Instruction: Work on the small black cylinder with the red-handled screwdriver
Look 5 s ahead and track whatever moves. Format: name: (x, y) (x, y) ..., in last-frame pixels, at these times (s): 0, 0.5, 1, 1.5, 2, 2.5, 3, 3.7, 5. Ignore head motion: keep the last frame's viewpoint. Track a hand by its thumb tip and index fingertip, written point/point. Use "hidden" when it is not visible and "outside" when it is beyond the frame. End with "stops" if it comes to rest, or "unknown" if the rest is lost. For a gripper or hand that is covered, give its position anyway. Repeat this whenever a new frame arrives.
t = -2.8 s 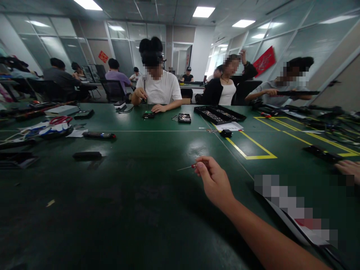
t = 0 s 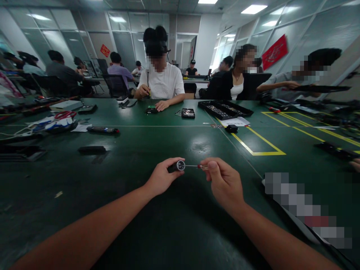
right hand: (207, 161)/(200, 166) (207, 160)/(202, 163) (208, 158)/(203, 158) (213, 152)/(208, 156) (211, 157)/(206, 158) (209, 159)/(203, 163) (211, 150)/(208, 157) (205, 158)/(202, 159) (207, 159)/(199, 163)

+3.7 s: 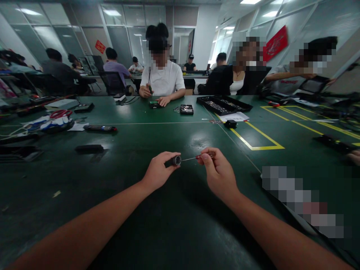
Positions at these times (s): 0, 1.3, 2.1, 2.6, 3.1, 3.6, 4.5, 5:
right hand: (203, 153)/(200, 155) (204, 155)/(197, 159) (210, 147)/(204, 151) (206, 152)/(201, 153) (205, 153)/(200, 154) (205, 153)/(198, 156) (210, 148)/(204, 151) (207, 151)/(201, 153)

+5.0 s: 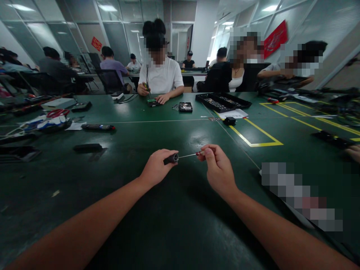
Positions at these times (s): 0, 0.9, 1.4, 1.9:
red-handled screwdriver: (196, 154) (197, 154) (201, 150) (204, 147)
small black cylinder: (172, 158) (170, 157) (169, 156) (184, 165)
small round metal insert: hidden (178, 158) (185, 166) hidden
left hand: (175, 163)/(179, 152) (173, 161)/(176, 151) (173, 159)/(175, 150) (188, 171)/(186, 164)
right hand: (206, 148)/(200, 150) (205, 147)/(200, 150) (210, 145)/(205, 147) (215, 142)/(210, 144)

